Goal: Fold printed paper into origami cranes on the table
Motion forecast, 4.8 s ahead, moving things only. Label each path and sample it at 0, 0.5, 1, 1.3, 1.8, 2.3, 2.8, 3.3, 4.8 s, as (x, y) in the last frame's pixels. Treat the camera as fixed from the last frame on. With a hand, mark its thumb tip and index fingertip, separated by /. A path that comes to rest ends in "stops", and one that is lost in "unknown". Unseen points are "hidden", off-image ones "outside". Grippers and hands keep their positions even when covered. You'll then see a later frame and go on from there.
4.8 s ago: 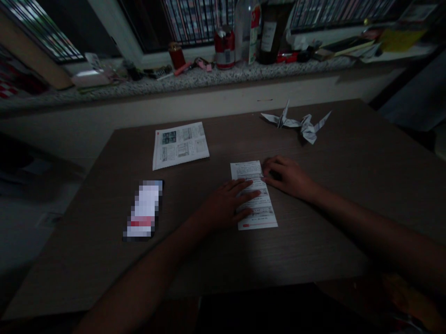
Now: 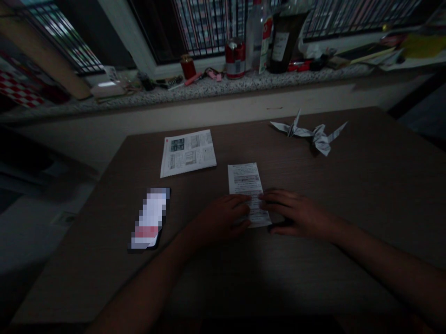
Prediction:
folded printed paper sheet: (249, 195) (248, 191) (250, 193) (250, 195) (251, 194) (256, 202) (256, 202) (257, 205) (260, 208)
left hand: (248, 223)/(249, 217) (239, 215)/(248, 207) (242, 209)/(246, 206) (243, 202)/(245, 192) (243, 198)/(244, 179) (248, 209)/(247, 196) (247, 205)/(248, 190) (248, 206)/(249, 187) (245, 194)/(242, 193)
right hand: (271, 229)/(261, 209) (275, 212)/(266, 209) (271, 209)/(268, 208) (270, 206)/(270, 210) (267, 201)/(271, 200) (266, 203)/(268, 205) (267, 199)/(262, 185) (267, 197)/(264, 186) (267, 195)/(267, 189)

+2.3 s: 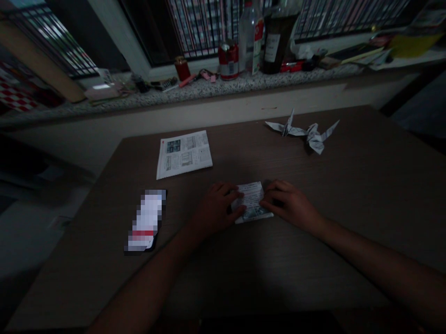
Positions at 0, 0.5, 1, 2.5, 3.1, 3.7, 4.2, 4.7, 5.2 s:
folded printed paper sheet: (252, 201) (252, 202) (253, 204) (255, 207) (253, 205) (254, 206) (255, 208) (256, 222) (256, 206)
left hand: (244, 209)/(243, 196) (243, 205)/(244, 190) (244, 206)/(245, 186) (241, 193)/(238, 193) (237, 191)/(234, 194) (237, 192)/(235, 196) (238, 192)/(238, 195) (250, 202)/(249, 200) (243, 200)/(242, 193)
right hand: (262, 203)/(264, 204) (263, 198)/(258, 185) (263, 197)/(259, 186) (262, 194)/(262, 189) (264, 191)/(262, 191) (265, 189)/(264, 192) (266, 190)/(264, 194) (256, 200)/(258, 204) (263, 192)/(264, 193)

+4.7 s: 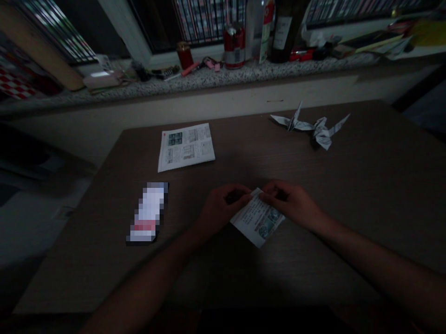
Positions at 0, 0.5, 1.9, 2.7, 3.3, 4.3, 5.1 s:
folded printed paper sheet: (258, 217) (258, 201) (258, 202) (260, 218) (261, 212) (254, 205) (252, 201)
left hand: (252, 197)/(252, 195) (245, 195)/(244, 188) (245, 193)/(244, 186) (253, 200)/(251, 198) (249, 196)/(247, 195) (239, 186)/(239, 184) (235, 186)/(237, 186)
right hand: (259, 196)/(261, 199) (267, 187)/(267, 189) (266, 187)/(267, 189) (262, 197)/(266, 200) (265, 193)/(264, 197) (269, 186)/(263, 190) (268, 185)/(263, 180)

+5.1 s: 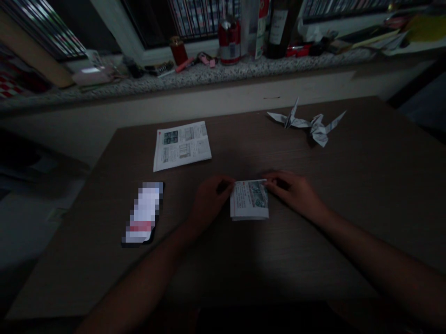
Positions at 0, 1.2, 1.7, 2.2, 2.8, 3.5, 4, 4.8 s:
left hand: (232, 185)/(235, 184) (231, 184)/(234, 184) (249, 204)/(249, 184) (249, 204)/(250, 185) (249, 203)/(250, 185) (249, 203)/(250, 184) (249, 203)/(249, 185) (245, 203)/(245, 182)
right hand: (265, 183)/(260, 179) (266, 225)/(251, 202) (267, 217)/(252, 199) (262, 182)/(261, 184) (263, 188)/(264, 188) (264, 195)/(265, 195) (267, 218)/(268, 217) (247, 206)/(245, 182)

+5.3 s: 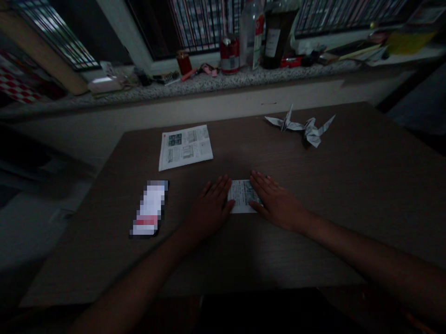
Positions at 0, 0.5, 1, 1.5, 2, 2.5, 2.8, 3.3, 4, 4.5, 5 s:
folded printed paper sheet: (243, 196) (249, 190) (248, 187) (241, 186) (243, 187) (242, 189) (244, 190) (241, 190) (234, 185) stops
left hand: (232, 201)/(233, 182) (234, 202)/(232, 184) (233, 207)/(242, 194) (237, 209)/(239, 195) (231, 195)/(233, 195) (213, 179)/(214, 178) (230, 195)/(229, 184) (224, 187)/(225, 162) (230, 203)/(238, 188) (231, 204)/(239, 191) (232, 205)/(240, 194)
right hand: (250, 204)/(248, 178) (261, 189)/(253, 174) (261, 188)/(249, 180) (261, 201)/(249, 193) (264, 196)/(259, 189) (259, 212)/(247, 201) (259, 211)/(247, 200) (259, 211)/(251, 202) (262, 213)/(250, 195) (266, 202)/(256, 199) (270, 196)/(261, 197)

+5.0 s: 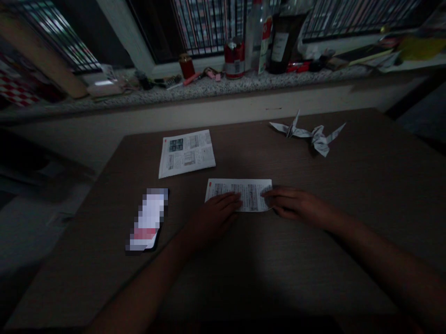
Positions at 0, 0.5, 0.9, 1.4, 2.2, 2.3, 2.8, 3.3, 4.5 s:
left hand: (235, 216)/(243, 205) (239, 221)/(248, 210) (239, 222)/(250, 210) (242, 233)/(251, 213) (242, 229)/(250, 210) (238, 225)/(244, 199) (236, 223)/(248, 210) (238, 225)/(248, 212) (238, 226)/(251, 213)
right hand: (275, 208)/(266, 209) (276, 209)/(265, 204) (281, 213)/(266, 205) (282, 211)/(270, 206) (253, 188)/(253, 188) (251, 188)/(252, 188) (248, 186)/(249, 187) (245, 186)/(248, 184) (253, 204)/(242, 194)

